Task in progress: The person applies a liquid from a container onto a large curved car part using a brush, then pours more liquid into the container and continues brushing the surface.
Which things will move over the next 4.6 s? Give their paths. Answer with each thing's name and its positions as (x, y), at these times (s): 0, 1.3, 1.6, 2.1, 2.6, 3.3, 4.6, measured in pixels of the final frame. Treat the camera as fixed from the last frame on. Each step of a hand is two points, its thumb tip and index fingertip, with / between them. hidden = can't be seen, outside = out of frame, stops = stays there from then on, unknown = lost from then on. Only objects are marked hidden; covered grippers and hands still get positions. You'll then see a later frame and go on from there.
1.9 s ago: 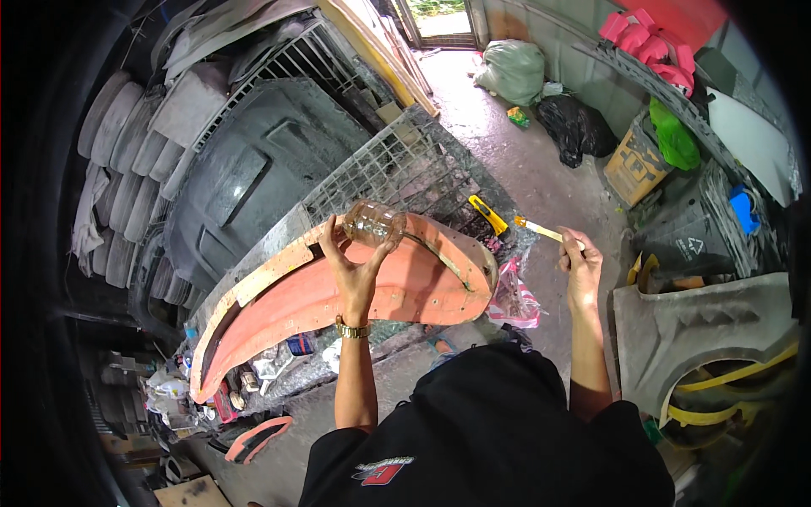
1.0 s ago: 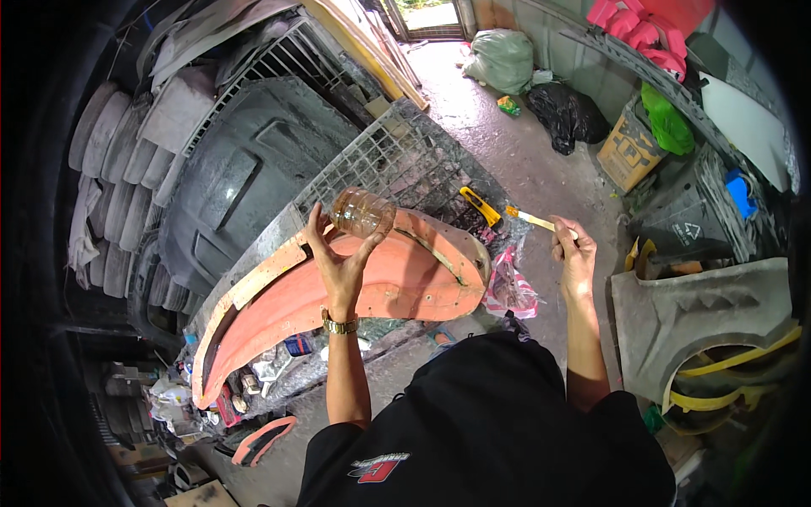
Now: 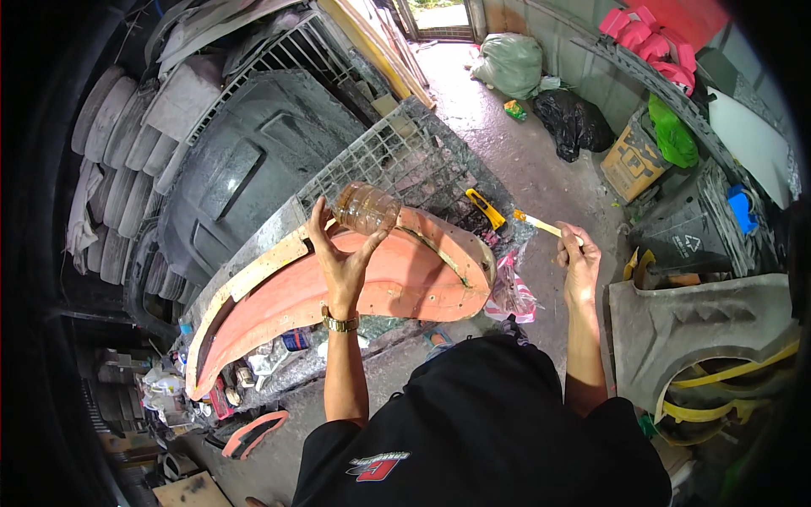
clear plastic cup: (366, 208) (364, 208) (364, 209) (365, 209) (367, 211) (372, 213) (388, 220)
left hand: (380, 234)/(322, 201) (383, 237)/(321, 202) (385, 237)/(323, 201) (384, 240)/(323, 204) (387, 242)/(327, 205) (392, 243)/(336, 207) (404, 249)/(362, 211)

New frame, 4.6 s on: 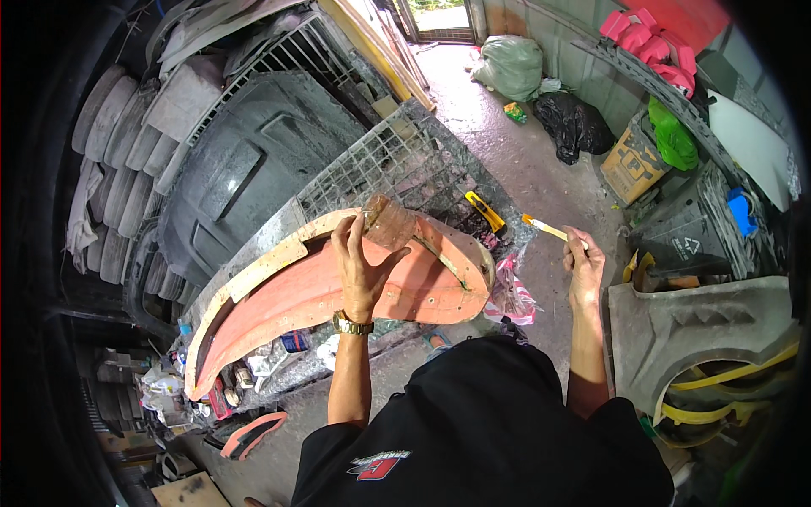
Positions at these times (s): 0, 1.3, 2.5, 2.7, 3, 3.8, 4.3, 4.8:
clear plastic cup: (388, 223) (377, 225) (329, 256) (288, 303) (276, 406) (349, 437) (329, 423) (297, 380)
narrow wooden paintbrush: (551, 231) (553, 233) (552, 240) (563, 230) (595, 235) (623, 362) (546, 238) (285, 364)
left hand: (403, 251)/(362, 213) (397, 247)/(347, 220) (307, 281)/(326, 263) (268, 340)/(291, 310) (268, 434)/(280, 410) (339, 440)/(354, 435) (320, 429)/(332, 428) (288, 392)/(279, 387)
right hand: (571, 234)/(564, 231) (572, 237)/(565, 232) (573, 240)/(566, 238) (585, 234)/(577, 230) (612, 245)/(607, 242) (636, 369)/(631, 373) (572, 252)/(566, 243) (289, 350)/(290, 354)

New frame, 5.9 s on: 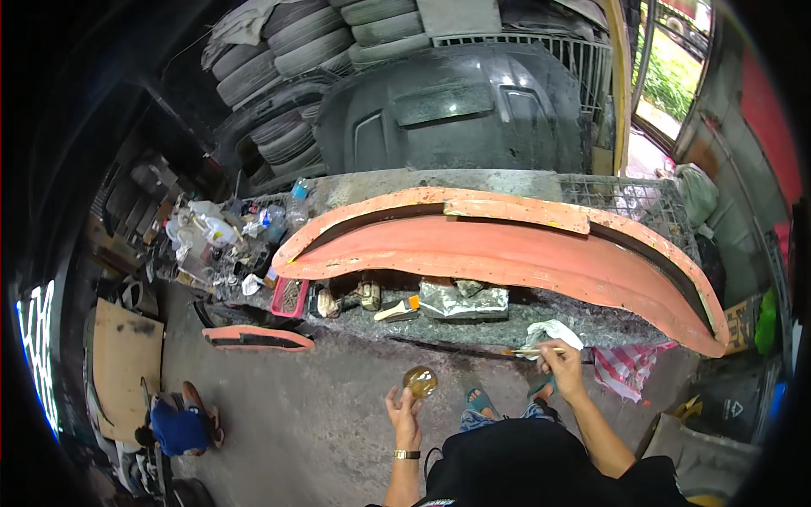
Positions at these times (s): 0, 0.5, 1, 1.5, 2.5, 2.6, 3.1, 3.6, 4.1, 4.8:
clear plastic cup: (419, 382) (410, 394) (419, 390) (433, 413) (450, 430) (451, 428) (453, 430) (452, 426) (450, 420) (432, 386)
narrow wooden paintbrush: (532, 352) (611, 395) (585, 489) (611, 446) (614, 436) (615, 436) (615, 437) (617, 433) (644, 393) (687, 293)
left hand: (406, 392)/(397, 387) (400, 393)/(402, 396) (410, 385)/(414, 394) (419, 410)/(427, 421) (439, 430)/(445, 438) (440, 429)/(446, 437) (443, 423)/(448, 431) (444, 411)/(448, 421) (440, 407)/(444, 418) (424, 380)/(422, 387)
right hand: (543, 351)/(537, 351) (608, 400)/(608, 394) (600, 473)/(598, 476) (607, 436)/(605, 444) (611, 423)/(615, 425) (613, 421)/(616, 424) (612, 420)/(616, 423) (615, 417)/(617, 421) (657, 422)/(654, 424) (686, 301)/(688, 290)

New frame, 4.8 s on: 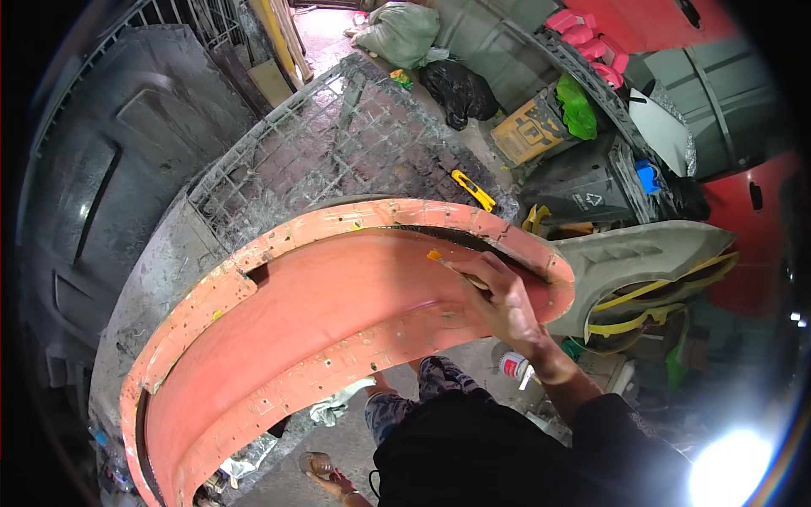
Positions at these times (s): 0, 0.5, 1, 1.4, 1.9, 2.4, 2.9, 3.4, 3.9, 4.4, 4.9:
clear plastic cup: (317, 464) (309, 461) (303, 460) (301, 459) (300, 464) (297, 463) (296, 462) (311, 466) (316, 463) (384, 464) (407, 477)
narrow wooden paintbrush: (461, 273) (448, 258) (477, 263) (482, 269) (496, 273) (532, 291) (560, 309) (534, 285) (631, 244) (532, 333) (510, 283)
left hand: (308, 474)/(313, 467) (298, 470)/(304, 466) (291, 464)/(296, 462) (289, 465)/(293, 462) (306, 461)/(299, 460) (298, 446)/(297, 446) (294, 448)/(299, 446) (296, 474)/(308, 470) (308, 472)/(319, 467) (377, 479)/(383, 464) (400, 489)/(402, 474)
right hand: (466, 284)/(460, 266) (444, 262)/(440, 249) (476, 274)/(474, 260) (481, 277)/(478, 263) (493, 282)/(491, 271) (528, 300)/(529, 286) (553, 308)/(554, 291) (535, 294)/(531, 280) (639, 255)/(637, 246) (525, 318)/(525, 324) (506, 274)/(505, 279)

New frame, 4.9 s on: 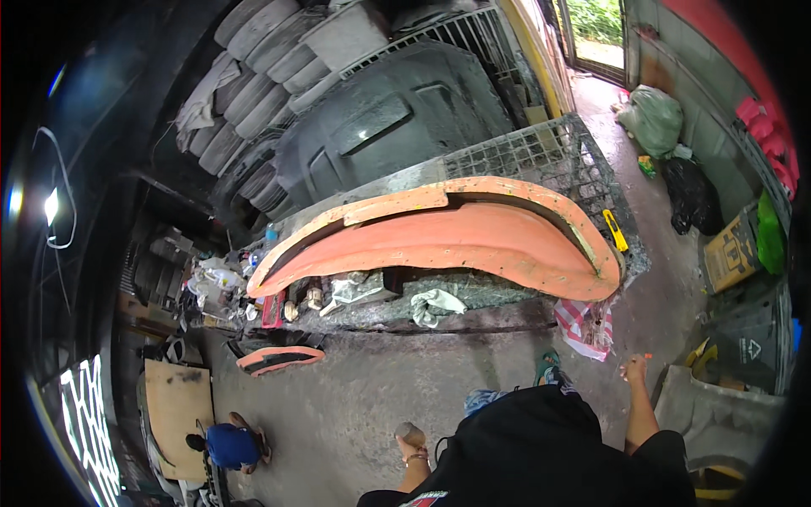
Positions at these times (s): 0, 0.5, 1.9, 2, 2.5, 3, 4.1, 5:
clear plastic cup: (409, 435) (413, 438) (338, 447) (331, 441) (306, 391) (305, 379) stops
narrow wooden paintbrush: (629, 369) hidden hidden hidden (441, 419) (422, 402) (430, 378) (434, 365)
left hand: (394, 431)/(409, 432) (402, 436)/(415, 436) (326, 436)/(341, 441) (318, 428)/(333, 433) (295, 388)/(307, 393) (296, 375)/(306, 383) stops
right hand: (630, 357)/(627, 362) (617, 414)/(617, 417) (497, 362)/(504, 362) (489, 359)/(493, 361) (448, 415)/(445, 415) (428, 396)/(425, 397) (433, 376)/(433, 378) (437, 357)/(436, 361)

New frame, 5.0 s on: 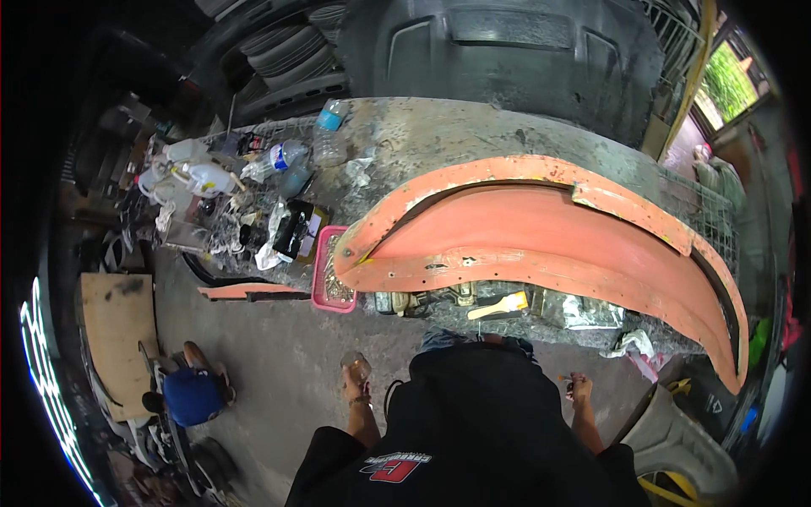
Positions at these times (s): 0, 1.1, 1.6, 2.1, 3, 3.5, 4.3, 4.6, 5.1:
clear plastic cup: (356, 366) (356, 372) (361, 382) (362, 395) (359, 387) (359, 385) (349, 382) (347, 374) (386, 407)
narrow wooden paintbrush: (569, 379) (608, 379) (480, 277) (486, 291) (442, 271) (431, 305) (632, 378) (619, 403) (627, 340)
left hand: (345, 367)/(356, 373) (344, 369)/(357, 375) (348, 384)/(362, 384) (349, 396)/(363, 396) (346, 391)/(359, 395) (347, 388)/(361, 393) (349, 370)/(359, 378) (362, 363)/(371, 372) (371, 406)/(386, 407)
right hand: (576, 373)/(570, 374) (613, 362)/(614, 367) (438, 262)/(428, 230) (455, 278)/(466, 272) (422, 250)/(419, 241) (399, 281)/(400, 252) (633, 347)/(628, 331) (625, 372)/(626, 367) (627, 335)/(630, 333)

